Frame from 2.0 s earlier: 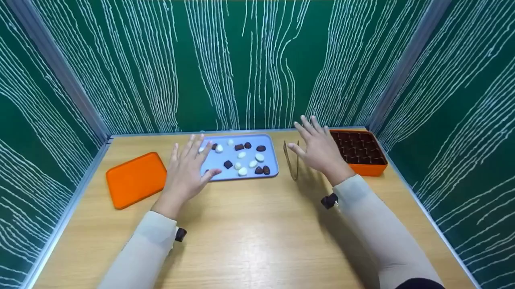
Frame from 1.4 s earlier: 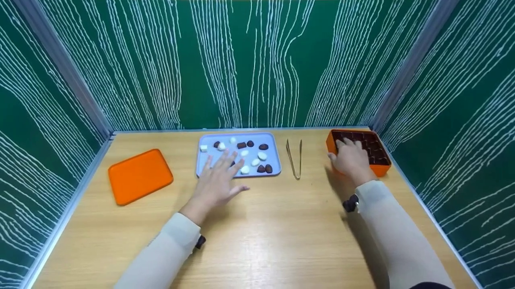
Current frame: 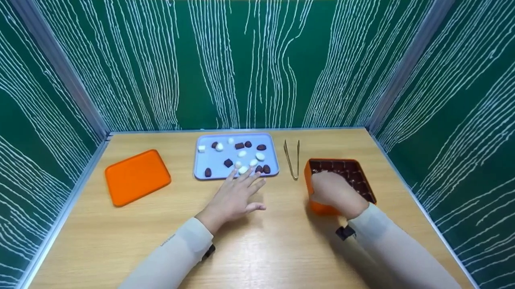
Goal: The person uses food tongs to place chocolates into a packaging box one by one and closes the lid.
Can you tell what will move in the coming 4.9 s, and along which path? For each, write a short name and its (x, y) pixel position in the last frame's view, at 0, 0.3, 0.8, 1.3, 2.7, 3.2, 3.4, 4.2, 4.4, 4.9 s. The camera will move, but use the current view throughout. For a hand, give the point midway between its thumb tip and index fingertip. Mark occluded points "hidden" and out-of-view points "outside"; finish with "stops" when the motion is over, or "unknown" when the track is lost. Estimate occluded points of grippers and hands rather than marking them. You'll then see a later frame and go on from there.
orange chocolate box with brown insert: (340, 184) (326, 194) (292, 203) (261, 201) (241, 197) stops
metal food tongs: (293, 160) (293, 160) (293, 160) (293, 160) (288, 158) (289, 153) (288, 149) (273, 155) (275, 156) (280, 150)
left hand: (276, 190) (274, 192) (266, 194) (246, 189) (231, 196) stops
right hand: (325, 194) (312, 205) (276, 220) (245, 222) (299, 159) (306, 162) (304, 153) (294, 160) (294, 160) (298, 156)

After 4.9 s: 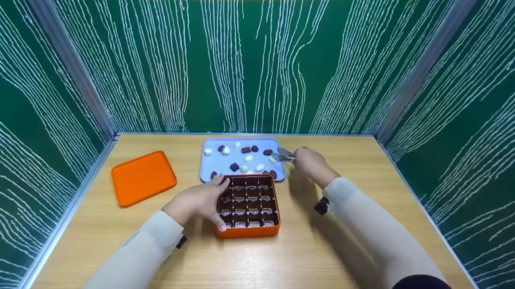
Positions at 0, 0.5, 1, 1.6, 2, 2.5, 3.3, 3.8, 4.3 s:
metal food tongs: (287, 156) (281, 158) (280, 157) (280, 157) (273, 174) (269, 177) (266, 177) (270, 160) (267, 157)
white oval chocolate: (273, 159) (271, 159) (271, 159) (267, 159) (262, 180) (261, 183) (263, 185) stops
right hand: (305, 162) (303, 164) (300, 158) (304, 156) (296, 166) (290, 171) (288, 173) (291, 151) (287, 149)

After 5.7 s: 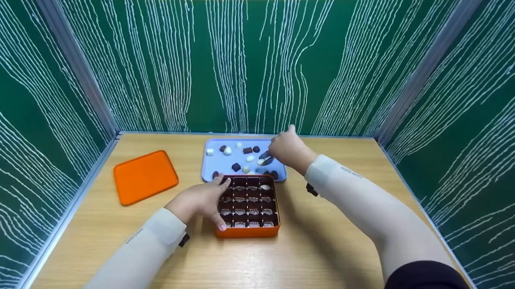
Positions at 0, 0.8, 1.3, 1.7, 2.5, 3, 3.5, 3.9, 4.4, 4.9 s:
metal food tongs: (268, 157) (257, 179) (255, 182) (252, 187) (256, 176) (255, 182) (262, 156) (255, 153) stops
white oval chocolate: (261, 161) (251, 183) (250, 184) stops
right hand: (290, 150) (281, 167) (275, 171) (271, 172) (274, 165) (271, 170) (285, 149) (277, 147) stops

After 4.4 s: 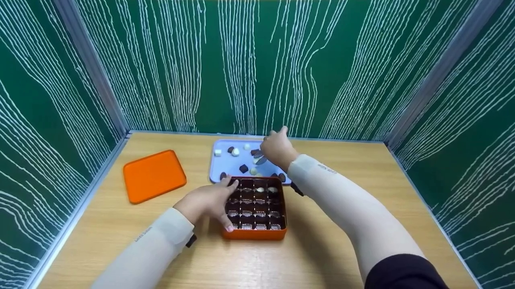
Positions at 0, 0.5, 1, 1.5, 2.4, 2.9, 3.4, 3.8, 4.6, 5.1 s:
metal food tongs: (262, 157) (265, 158) (269, 163) (276, 165) (251, 178) (247, 184) (243, 187) (245, 186) (247, 186) (258, 159)
white oval chocolate: (257, 161) (260, 163) (263, 166) (271, 169) (244, 182) (243, 185) hidden hidden hidden (246, 189)
right hand: (283, 152) (285, 153) (287, 155) (295, 154) (275, 165) (266, 170) (263, 175) (260, 178) (265, 171) (281, 156)

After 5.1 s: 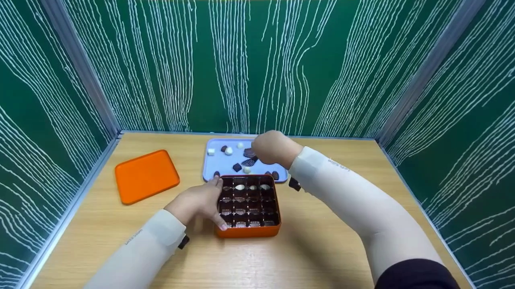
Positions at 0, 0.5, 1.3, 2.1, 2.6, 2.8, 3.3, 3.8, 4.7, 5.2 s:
metal food tongs: (251, 157) (252, 162) (254, 163) (252, 163) (252, 163) (252, 161) (235, 171) (230, 179) stops
white round chocolate: (247, 169) (247, 169) (247, 169) (246, 169) (247, 169) (244, 166) (228, 177) (223, 182) (225, 186) (226, 187)
right hand: (274, 154) (270, 155) (270, 155) (266, 155) (267, 156) (272, 154) (257, 163) (251, 169) (246, 166) (245, 169)

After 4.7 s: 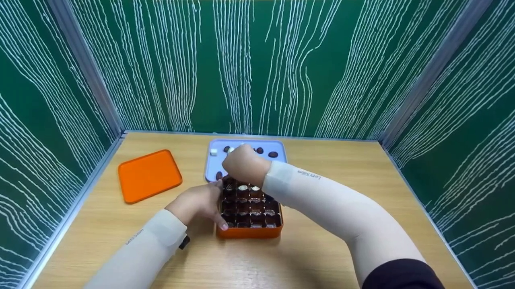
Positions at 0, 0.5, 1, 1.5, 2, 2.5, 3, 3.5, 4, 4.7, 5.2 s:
metal food tongs: (230, 181) (230, 182) (241, 165) (283, 162) (283, 169) (284, 170) (282, 168) (282, 164) (276, 185) (269, 193) hidden
dark oval chocolate: (278, 176) (278, 176) (278, 176) (278, 176) (278, 176) (279, 175) (278, 172) (276, 168) (269, 190) (267, 196) hidden
right hand: (248, 166) (247, 169) (263, 154) (300, 157) (299, 166) (303, 162) (302, 159) (305, 157) (298, 173) (286, 180) (284, 180)

